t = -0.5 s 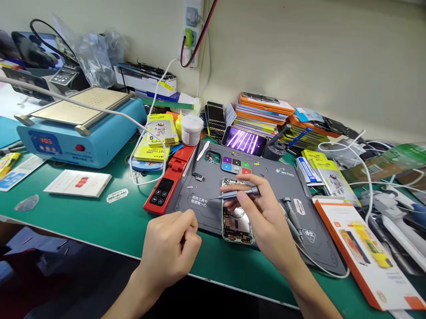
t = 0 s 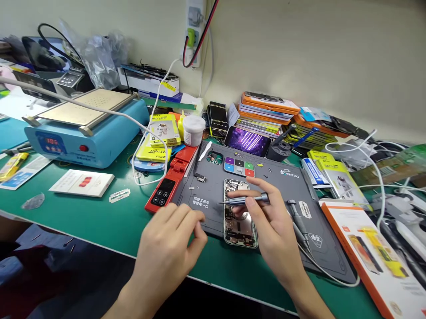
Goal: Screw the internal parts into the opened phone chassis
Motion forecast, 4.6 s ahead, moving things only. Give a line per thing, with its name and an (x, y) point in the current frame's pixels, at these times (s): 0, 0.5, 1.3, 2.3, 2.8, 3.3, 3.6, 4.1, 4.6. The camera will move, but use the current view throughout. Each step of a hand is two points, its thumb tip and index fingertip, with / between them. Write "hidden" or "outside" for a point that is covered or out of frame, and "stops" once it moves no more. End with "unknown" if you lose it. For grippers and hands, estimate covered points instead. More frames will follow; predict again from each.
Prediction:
gray metal precision screwdriver: (244, 199) (241, 203) (262, 197) (317, 236) (318, 237) (318, 237) (320, 239) (320, 240) (313, 235)
left hand: (194, 213)/(202, 218) (184, 197)/(195, 193) (183, 189)/(190, 188) (188, 190)/(191, 188) (193, 187)/(200, 181) (198, 184)/(202, 179) (202, 183)/(204, 178) (207, 178)/(204, 183) (239, 215)/(233, 240)
right hand: (249, 197)/(246, 180) (245, 200)/(241, 183) (270, 193)/(269, 176) (313, 229)/(339, 212) unknown

